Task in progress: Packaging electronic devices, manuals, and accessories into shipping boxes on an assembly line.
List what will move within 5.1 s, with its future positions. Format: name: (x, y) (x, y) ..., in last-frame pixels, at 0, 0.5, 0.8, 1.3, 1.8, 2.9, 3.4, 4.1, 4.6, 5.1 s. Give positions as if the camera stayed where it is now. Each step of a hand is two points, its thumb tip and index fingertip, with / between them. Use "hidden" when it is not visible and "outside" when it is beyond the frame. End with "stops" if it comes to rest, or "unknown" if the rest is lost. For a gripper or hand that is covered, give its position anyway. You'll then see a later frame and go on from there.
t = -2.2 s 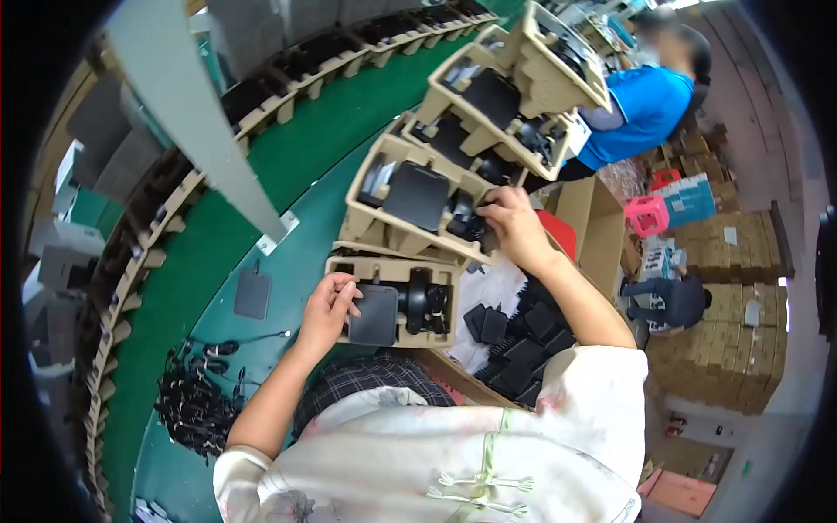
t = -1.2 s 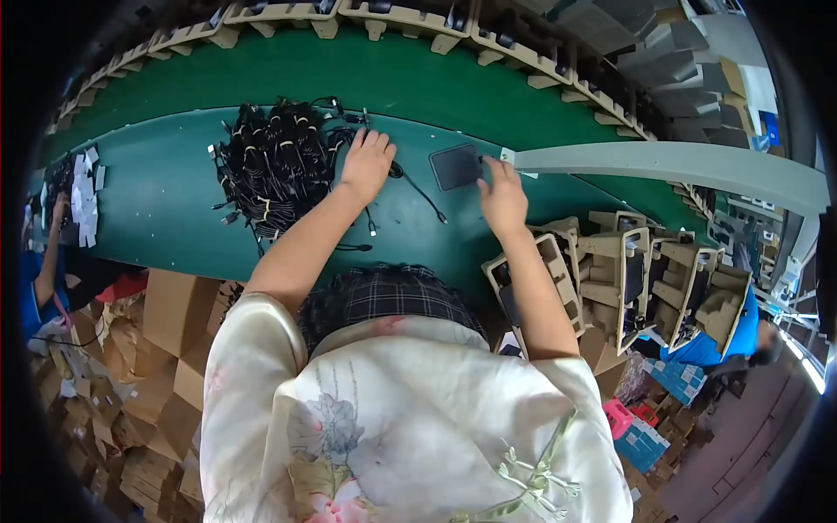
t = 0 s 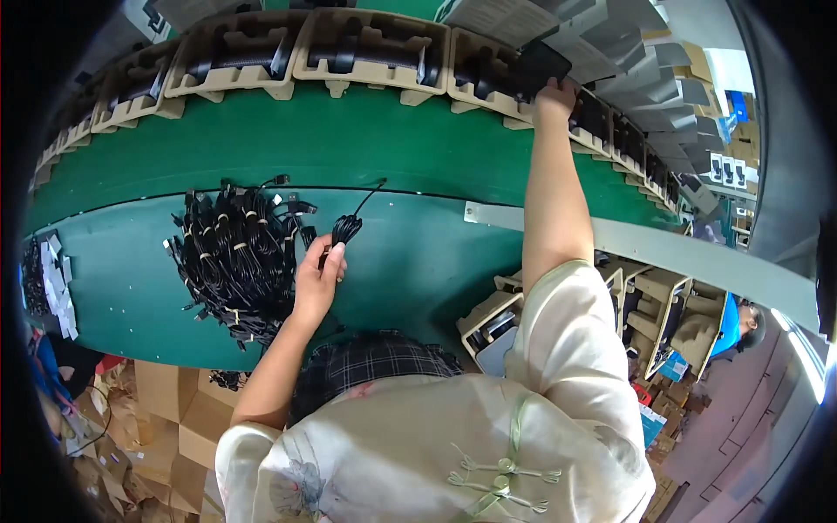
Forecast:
black square mesh filter: (540, 67) (522, 72) (516, 72) (512, 73) (512, 78) hidden hidden hidden hidden hidden
bundled black USB cable: (344, 231) (341, 216) (334, 218) (342, 214) (341, 218) (353, 182) (436, 303) (566, 140) (593, 103) hidden
left hand: (341, 248)/(342, 243) (334, 231)/(337, 227) (330, 236)/(332, 230) (337, 232)/(337, 225) (340, 234)/(341, 227) (343, 200)/(342, 193) (423, 312)/(422, 283) (411, 328)/(416, 294) (329, 314)/(326, 286) (320, 288)/(313, 267)
right hand: (550, 76)/(556, 77) (537, 80)/(545, 75) (534, 83)/(539, 79) (532, 70)/(543, 70) (517, 71)/(529, 63) (515, 63)/(514, 63) (471, 299)/(480, 267) (665, 233)/(665, 224) (588, 104)/(591, 114) (607, 103)/(601, 102)

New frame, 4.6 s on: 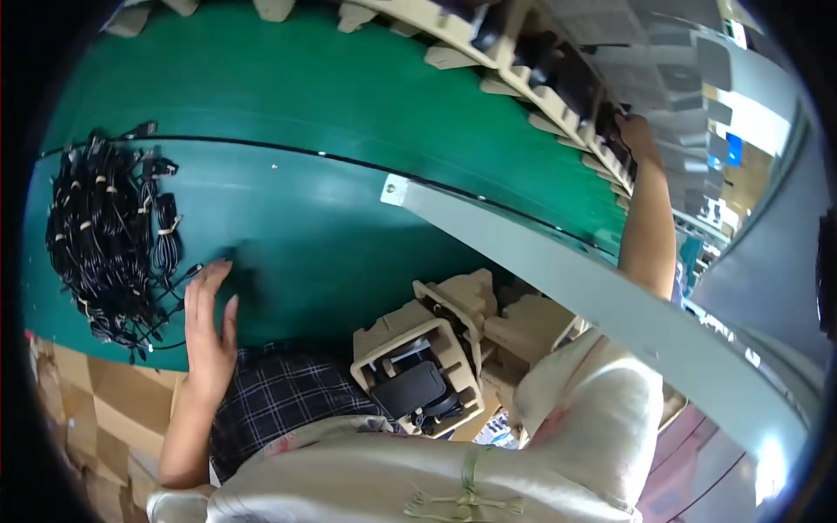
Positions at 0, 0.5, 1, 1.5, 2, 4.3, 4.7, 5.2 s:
bundled black USB cable: (166, 233) (166, 233) (217, 199) (519, 94) (558, 126) hidden hidden hidden
left hand: (226, 303)/(224, 266) (219, 265)/(212, 236) (202, 216)/(192, 182) (556, 43)/(541, 62) (524, 133)/(524, 107) (297, 231)/(303, 221) (284, 225)/(290, 214) (264, 205)/(266, 187)
right hand: (615, 114)/(613, 125) (632, 120)/(624, 117) (633, 105)/(645, 100) (558, 57)/(533, 54) (574, 125)/(552, 114) unknown

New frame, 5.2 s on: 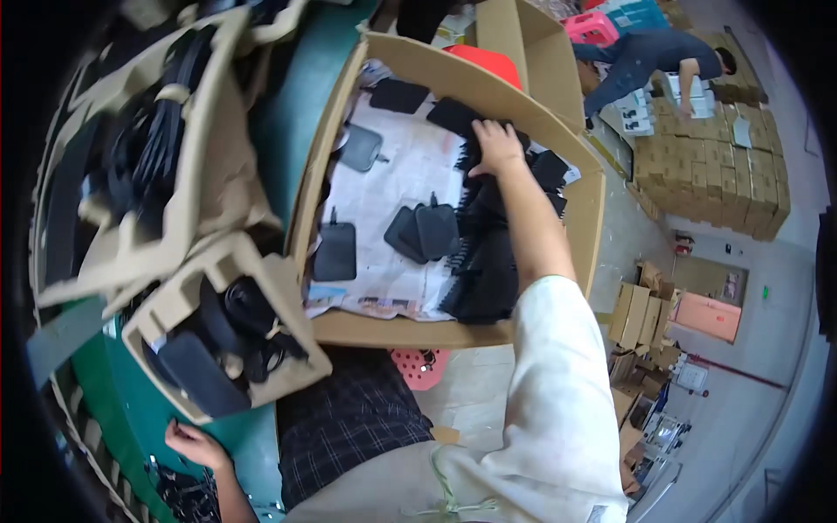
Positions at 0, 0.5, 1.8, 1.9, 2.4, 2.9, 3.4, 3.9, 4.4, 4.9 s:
stack of black mesh filters: (487, 154) (493, 167) (188, 409) (182, 384) (163, 400) (178, 416) stops
black square mesh filter: hidden hidden hidden hidden (140, 402) (71, 339) hidden hidden hidden hidden
black square mesh filter: hidden hidden hidden hidden hidden hidden hidden hidden (136, 434) (63, 380)
left hand: (179, 424)/(170, 421) (178, 425)/(170, 423) (172, 419)/(154, 398) (171, 396)/(156, 381) (161, 412)/(148, 404) (139, 464)/(93, 457) (132, 476)/(108, 454) (138, 402)/(121, 413) (133, 429)/(132, 430) (57, 377)/(53, 374)
right hand: (473, 167)/(480, 121) (477, 171)/(474, 151) (179, 433)/(152, 378) (168, 402)/(151, 354) (138, 415)/(134, 384) unknown

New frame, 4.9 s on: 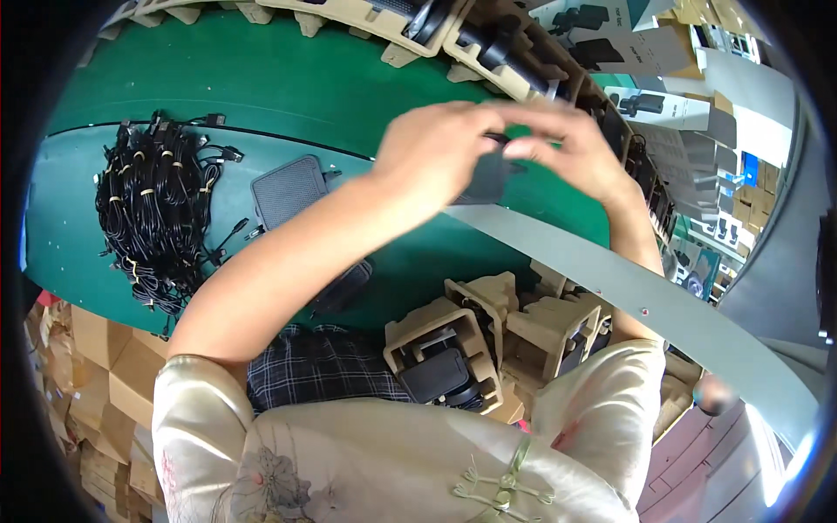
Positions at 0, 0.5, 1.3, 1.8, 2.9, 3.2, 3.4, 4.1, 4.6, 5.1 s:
black square mesh filter: (481, 175) (566, 50) (555, 74) hidden hidden hidden hidden hidden hidden hidden
bundled black USB cable: hidden hidden (170, 177) (470, 101) (654, 149) (629, 138) (620, 130) hidden hidden hidden
bundled black USB cable: hidden hidden hidden hidden (212, 160) (212, 160) (212, 160) (188, 173) (212, 176) (445, 49)
left hand: (482, 139)/(486, 121) (304, 223)/(316, 190) (166, 191)/(155, 175) (447, 87)/(442, 74) (412, 181)/(410, 153) (269, 225)/(268, 199) (231, 233)/(225, 211) (191, 183)/(180, 165) (218, 167)/(208, 155) (448, 45)/(443, 40)
right hand: (519, 129)/(507, 103) (572, 75)/(569, 78) (559, 72)/(569, 67) (489, 107)/(455, 90) (661, 151)/(658, 153) (630, 134)/(632, 140) (613, 128)/(620, 128) (616, 132)/(619, 138) (507, 55)/(484, 46) (493, 68)/(469, 53)

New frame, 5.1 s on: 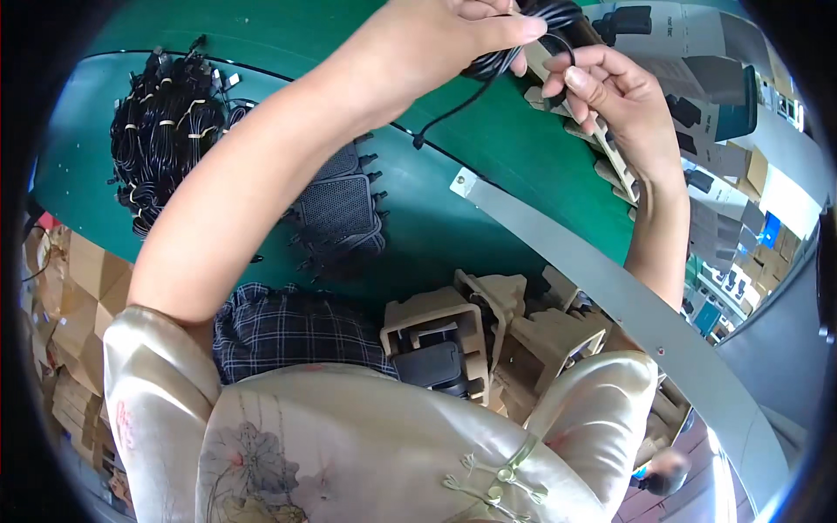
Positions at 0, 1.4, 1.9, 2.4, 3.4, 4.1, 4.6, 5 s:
bundled black USB cable: (523, 39) (669, 169) (648, 141) hidden hidden hidden hidden hidden
black square mesh filter: (339, 160) (339, 160) (339, 160) (319, 152) (487, 141) (646, 113) (621, 100) hidden
left hand: (532, 36)/(525, 29) (524, 152)/(507, 123) (266, 179)/(263, 159) (289, 164)/(279, 132) (476, 103)/(494, 85) (304, 233)/(311, 206) (171, 129)/(160, 111) (167, 161)/(178, 126)
right hand: (568, 72)/(544, 50) (668, 168)/(670, 157) (651, 135)/(647, 144) (646, 107)/(650, 112) (599, 84)/(580, 60) (650, 116)/(649, 126) (627, 102)/(643, 106) (617, 59)/(599, 48)

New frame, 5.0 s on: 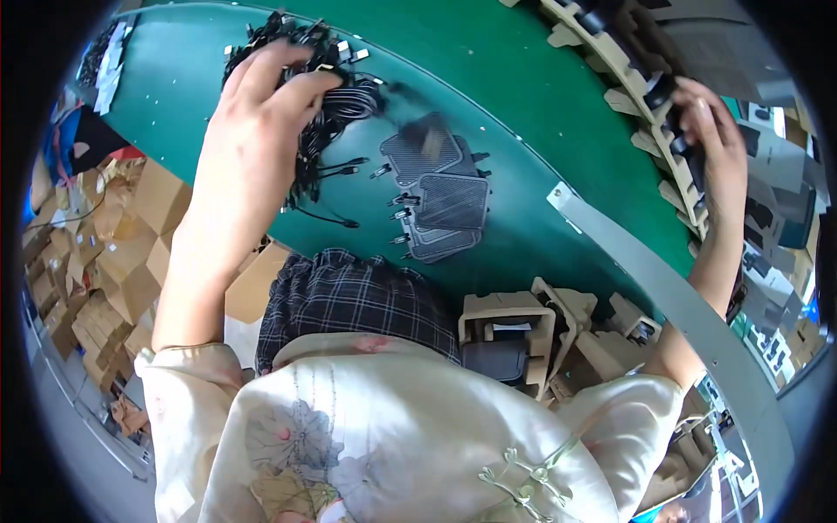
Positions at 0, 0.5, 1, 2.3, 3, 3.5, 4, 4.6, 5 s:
bundled black USB cable: (340, 102) (639, 91) (584, 174) (694, 138) hidden hidden hidden hidden hidden
bundled black USB cable: (389, 140) (389, 140) (389, 140) (389, 140) (386, 135) (644, 112) (608, 152) (702, 102) hidden
left hand: (312, 98)/(333, 69) (594, 68)/(596, 67) (644, 157)/(636, 172) (312, 80)/(310, 62) (385, 156)/(378, 133) (619, 109)/(612, 107) (620, 157)/(607, 163) (464, 125)/(462, 107) (385, 133)/(381, 115)
right hand: (702, 103)/(688, 91) (661, 122)/(644, 110) (637, 159)/(639, 127) (693, 134)/(697, 137) (713, 138)/(715, 130) (649, 142)/(638, 153) (630, 154)/(628, 134) (703, 98)/(703, 101) (659, 51)/(660, 66)

